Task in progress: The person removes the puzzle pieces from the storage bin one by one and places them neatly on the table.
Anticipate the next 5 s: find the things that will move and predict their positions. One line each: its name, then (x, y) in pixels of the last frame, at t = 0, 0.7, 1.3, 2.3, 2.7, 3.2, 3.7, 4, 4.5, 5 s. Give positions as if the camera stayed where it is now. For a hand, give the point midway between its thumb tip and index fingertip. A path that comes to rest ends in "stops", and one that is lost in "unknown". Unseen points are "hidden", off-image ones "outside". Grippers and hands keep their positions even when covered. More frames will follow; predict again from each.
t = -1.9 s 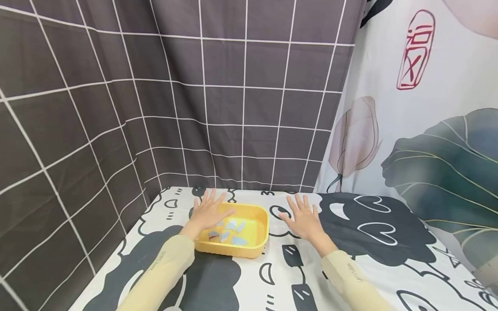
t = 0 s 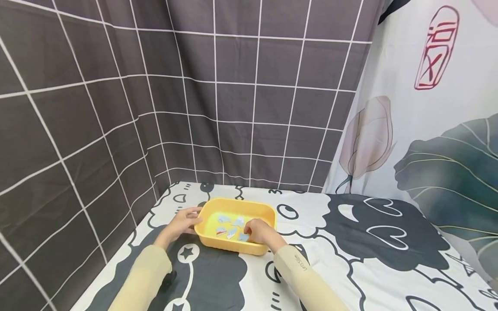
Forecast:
light blue puzzle piece: (244, 238) (244, 238) (242, 228) (294, 225) (291, 233) (287, 239) stops
right hand: (250, 239) (250, 241) (245, 233) (300, 230) (297, 238) (293, 244) (296, 232) (280, 216) (240, 220) (230, 227)

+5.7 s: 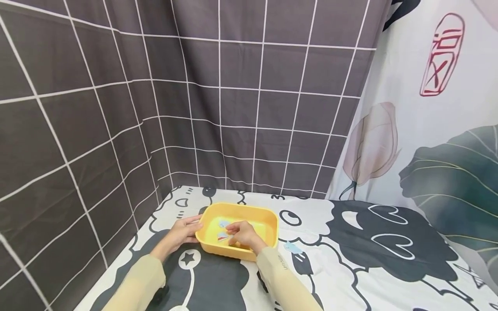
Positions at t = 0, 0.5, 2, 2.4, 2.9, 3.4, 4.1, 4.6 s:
light blue puzzle piece: (232, 240) (231, 239) (245, 229) (260, 221) (294, 229) (305, 242) (305, 246) (308, 248)
right hand: (230, 239) (232, 242) (247, 233) (263, 223) (297, 233) (311, 247) (312, 245) (301, 223)

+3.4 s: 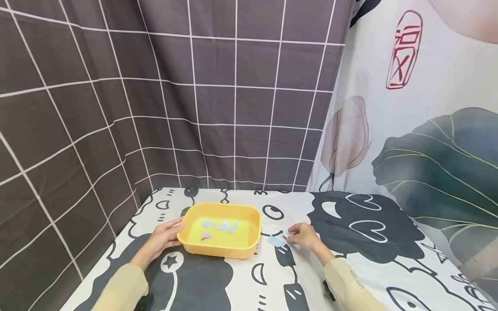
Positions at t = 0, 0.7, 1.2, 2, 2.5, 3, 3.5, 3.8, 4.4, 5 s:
blue and red puzzle piece: (205, 237) (205, 237) (205, 237) (205, 237) (205, 237) (205, 236) (205, 236) (205, 236) (207, 228) (244, 212)
right hand: (293, 239) (294, 237) (283, 217) (230, 219) (216, 233) (202, 233) (203, 239) (204, 239) (207, 230) (243, 212)

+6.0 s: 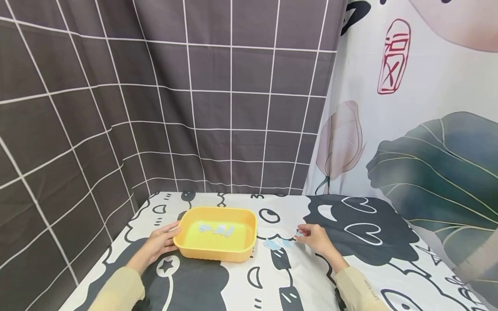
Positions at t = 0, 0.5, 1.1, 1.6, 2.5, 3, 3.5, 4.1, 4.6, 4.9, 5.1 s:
right hand: (301, 235) (301, 241) (301, 244) (304, 231) (249, 216) (232, 220) (228, 222) (228, 228) (228, 233) (228, 230) (228, 228)

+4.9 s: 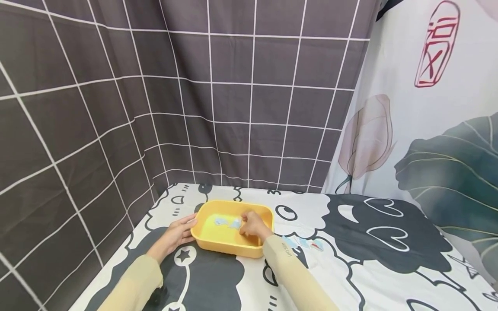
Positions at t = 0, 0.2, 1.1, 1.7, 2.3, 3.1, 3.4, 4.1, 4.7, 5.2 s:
light blue puzzle piece: (243, 225) (243, 225) (268, 212) (310, 221) (331, 240) (331, 244) stops
right hand: (244, 226) (244, 224) (265, 209) (309, 218) (331, 236) (330, 245) (329, 240) (294, 220) (258, 217) (243, 217)

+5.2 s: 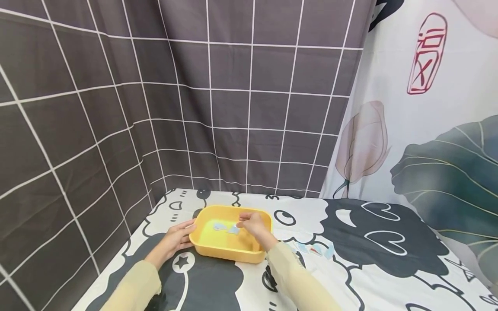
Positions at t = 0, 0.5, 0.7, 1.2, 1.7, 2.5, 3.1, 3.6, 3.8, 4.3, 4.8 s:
light blue puzzle piece: (234, 229) (233, 231) (235, 230) (234, 231) (233, 233) (233, 224) (235, 217) (269, 213) (294, 217) (335, 239) (342, 251)
right hand: (241, 222) (236, 223) (235, 226) (234, 232) (234, 237) (232, 225) (237, 218) (270, 211) (298, 215) (339, 241) (348, 254)

